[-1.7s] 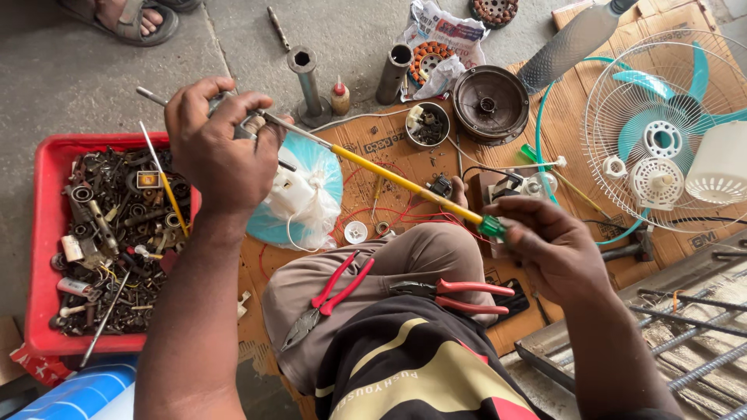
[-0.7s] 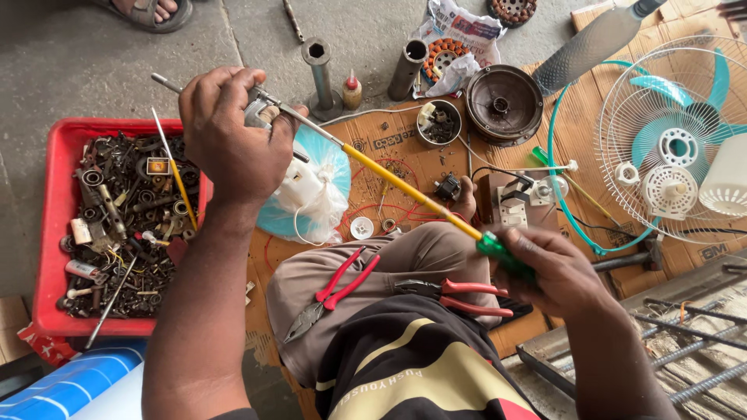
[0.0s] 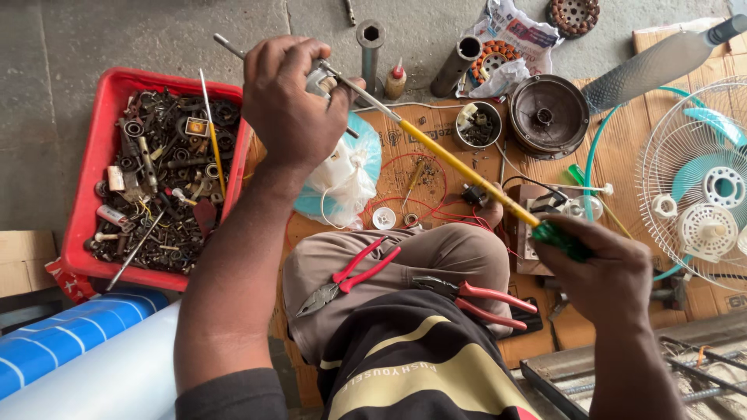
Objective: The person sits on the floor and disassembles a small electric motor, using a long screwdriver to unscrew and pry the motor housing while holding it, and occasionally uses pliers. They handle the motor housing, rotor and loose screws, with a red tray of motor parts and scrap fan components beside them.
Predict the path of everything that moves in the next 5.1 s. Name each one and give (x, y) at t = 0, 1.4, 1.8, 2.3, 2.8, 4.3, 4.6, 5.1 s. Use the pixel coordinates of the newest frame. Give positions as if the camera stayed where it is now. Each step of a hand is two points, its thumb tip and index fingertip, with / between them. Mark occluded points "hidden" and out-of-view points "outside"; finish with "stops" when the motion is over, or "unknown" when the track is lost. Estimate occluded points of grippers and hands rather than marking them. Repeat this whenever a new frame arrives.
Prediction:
long yellow screwdriver with green handle: (461, 167) (470, 162) (469, 167) (457, 183) (470, 172) (443, 191) stops
left hand: (351, 77)/(322, 53) (361, 75)/(330, 49) (361, 75)/(329, 48) (354, 83)/(327, 56) (356, 99)/(318, 50) (349, 76)/(308, 33) (359, 98)/(300, 47) (362, 98)/(297, 48)
right hand: (548, 242)/(550, 222) (591, 232)/(574, 217) (573, 232)/(548, 229) (538, 246)/(526, 233) (533, 235)/(530, 211) (345, 58)/(354, 67) (343, 86)/(348, 87) (334, 70)/(341, 74)

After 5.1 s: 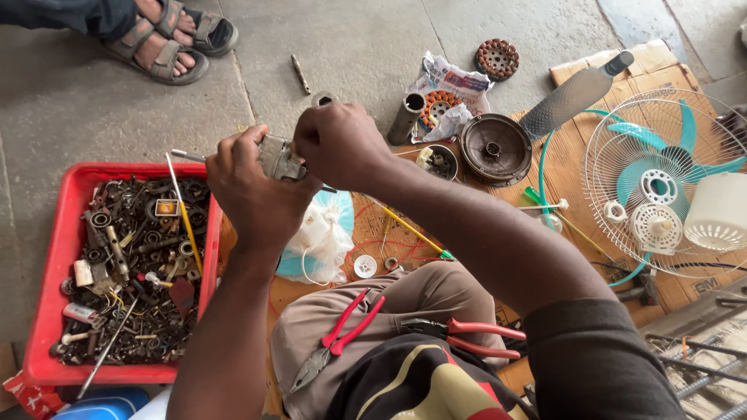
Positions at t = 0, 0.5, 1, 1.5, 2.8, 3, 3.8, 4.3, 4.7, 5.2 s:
long yellow screwdriver with green handle: (420, 234) (420, 234) (420, 234) (420, 234) (420, 234) (420, 234) (427, 246) (423, 241) (429, 238) (504, 190)
left hand: (327, 163)/(261, 130) (317, 162)/(258, 130) (324, 162)/(260, 131) (317, 162)/(266, 128) (316, 155)/(261, 132) (317, 170)/(263, 134) (311, 208)/(245, 156) (306, 199)/(229, 155) (313, 185)/(234, 155) (337, 167)/(240, 134)
right hand: (298, 143)/(304, 145) (297, 155)/(307, 155) (305, 149)/(305, 143) (307, 143)/(315, 140) (358, 140)/(359, 139) (400, 166)/(400, 163) (448, 267)/(465, 270) (434, 262)/(449, 254) (438, 259)/(448, 245) (587, 239)/(580, 220)

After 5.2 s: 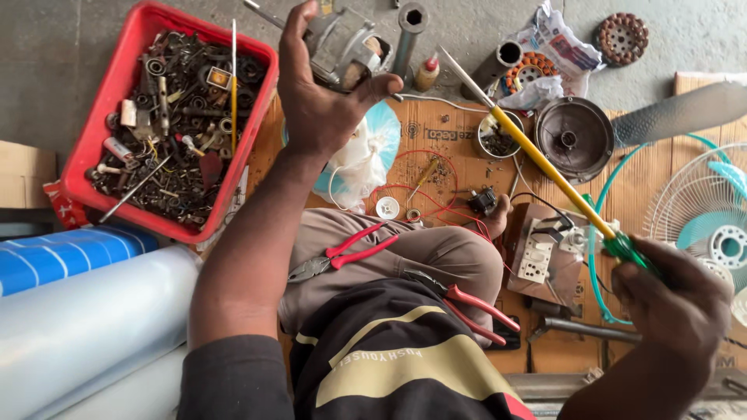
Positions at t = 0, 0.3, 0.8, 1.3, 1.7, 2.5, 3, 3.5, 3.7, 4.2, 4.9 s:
small grey electric motor: (345, 50) (344, 47) (344, 47) (344, 47) (341, 49) (317, 63) (322, 59) (333, 59) (341, 54) stops
long yellow screwdriver with green handle: (560, 181) (500, 195) (492, 186) (471, 189) (469, 201) (439, 207) (430, 208) (437, 205) (490, 170) (485, 171) (458, 191)
left hand: (397, 85)/(310, 7) (400, 84)/(312, 5) (400, 86)/(309, 4) (394, 89)/(309, 6) (392, 87)/(311, 10) (359, 99)/(296, 27) (362, 96)/(298, 24) (377, 96)/(311, 22) (383, 91)/(310, 9) stops
right hand: (626, 263)/(628, 241) (591, 273)/(591, 250) (591, 260)/(587, 234) (577, 253)/(550, 245) (558, 266)/(543, 293) (502, 263)/(487, 278) (510, 271)/(491, 276) (521, 273)/(496, 277) (555, 252)/(558, 232) (573, 252)/(588, 232) (586, 251)/(559, 236)

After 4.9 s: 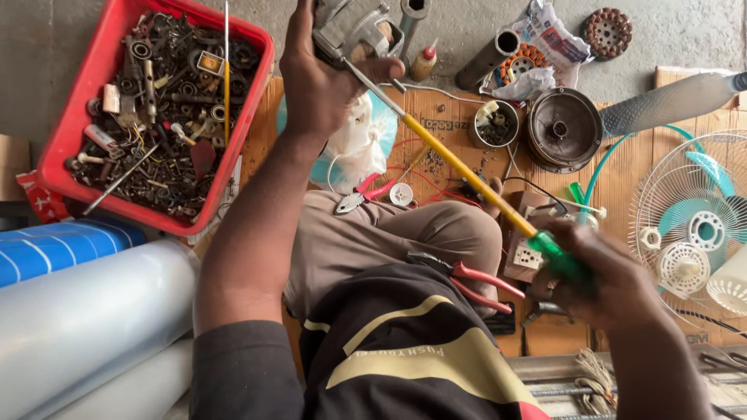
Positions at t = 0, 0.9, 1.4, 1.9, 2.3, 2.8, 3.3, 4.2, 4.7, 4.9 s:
small grey electric motor: (353, 28) (358, 25) (356, 22) (356, 20) (352, 18) (353, 24) (355, 32) (335, 37) (346, 34) (354, 29)
long yellow screwdriver with green handle: (467, 174) (483, 171) (482, 169) (475, 173) (495, 159) (486, 165) (453, 174) (441, 173) (481, 161) (501, 156)
left hand: (400, 70)/outside (407, 67)/outside (409, 62)/outside (411, 63)/outside (407, 63)/outside (408, 66)/outside (399, 67)/outside (379, 77)/outside (393, 67)/outside (406, 61)/outside
right hand: (592, 230)/(565, 217) (592, 248)/(568, 226) (604, 231)/(572, 228) (580, 227)/(543, 229) (610, 237)/(606, 223) (592, 231)/(577, 217) (564, 236)/(546, 222) (532, 243)/(518, 240) (635, 218)/(639, 208) (652, 202)/(632, 200)

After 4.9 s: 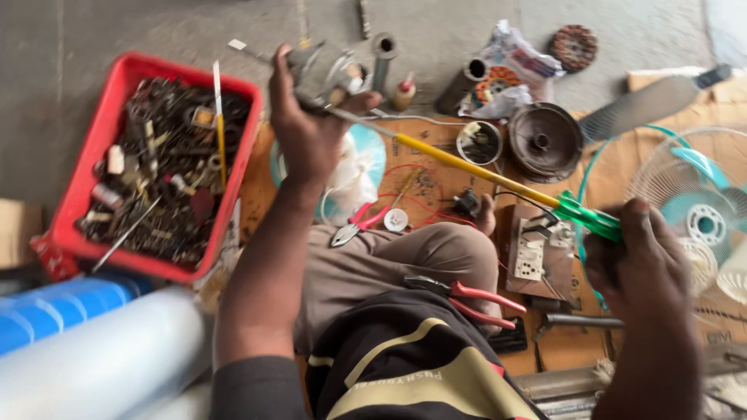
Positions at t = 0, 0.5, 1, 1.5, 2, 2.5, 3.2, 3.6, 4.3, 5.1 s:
small grey electric motor: (327, 77) (328, 74) (327, 74) (321, 79) (314, 84) (305, 84) (310, 83) (318, 83) (328, 72) (328, 71)
long yellow screwdriver with green handle: (484, 174) (486, 177) (491, 176) (483, 178) (475, 179) (446, 178) (460, 178) (473, 179) (492, 166) (489, 161)
left hand: (378, 99)/(292, 46) (382, 96)/(291, 41) (380, 96)/(288, 42) (373, 102)/(282, 53) (361, 110)/(280, 60) (347, 117)/(266, 64) (349, 115)/(273, 60) (365, 99)/(278, 53) (383, 88)/(281, 37) (384, 88)/(283, 38)
right hand: (635, 204)/(616, 203) (634, 236)/(643, 230) (631, 226)/(635, 216) (606, 234)/(610, 220) (617, 239)/(615, 223) (630, 243)/(621, 212) (603, 242)/(599, 214) (610, 238)/(601, 214) (632, 211)/(622, 213) (647, 221)/(634, 193)

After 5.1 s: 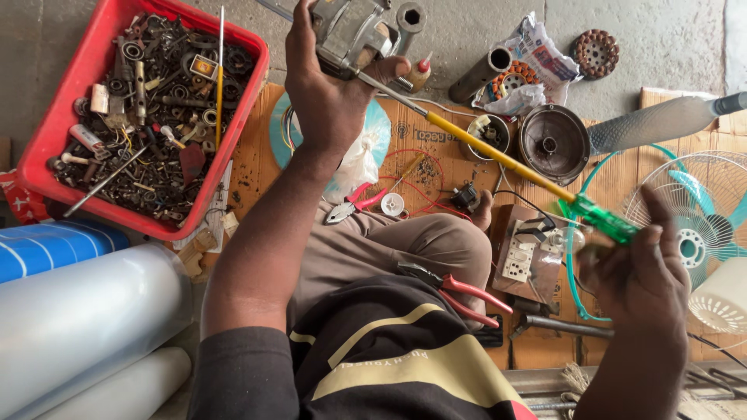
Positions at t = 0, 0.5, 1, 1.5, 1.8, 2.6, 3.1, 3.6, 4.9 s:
small grey electric motor: (353, 34) (355, 35) (337, 44) (342, 37) (345, 36) (348, 34) (349, 37) (353, 39) (352, 46)
long yellow screwdriver with green handle: (502, 157) (500, 166) (473, 163) (508, 121) (516, 114) (543, 108) (546, 109) (571, 100) (423, 106)
left hand: (409, 62)/outside (407, 66)/outside (385, 77)/(294, 11) (404, 42)/outside (409, 43)/outside (414, 47)/outside (413, 45)/outside (419, 71)/outside (370, 104)/(300, 17)
right hand: (653, 240)/(645, 210) (627, 229)/(609, 226) (606, 244)/(631, 214) (567, 128)/(565, 121) (571, 129)/(576, 116) (578, 118)/(593, 100) (579, 110)/(592, 80) (590, 95)/(615, 70) (376, 63)/(380, 82)

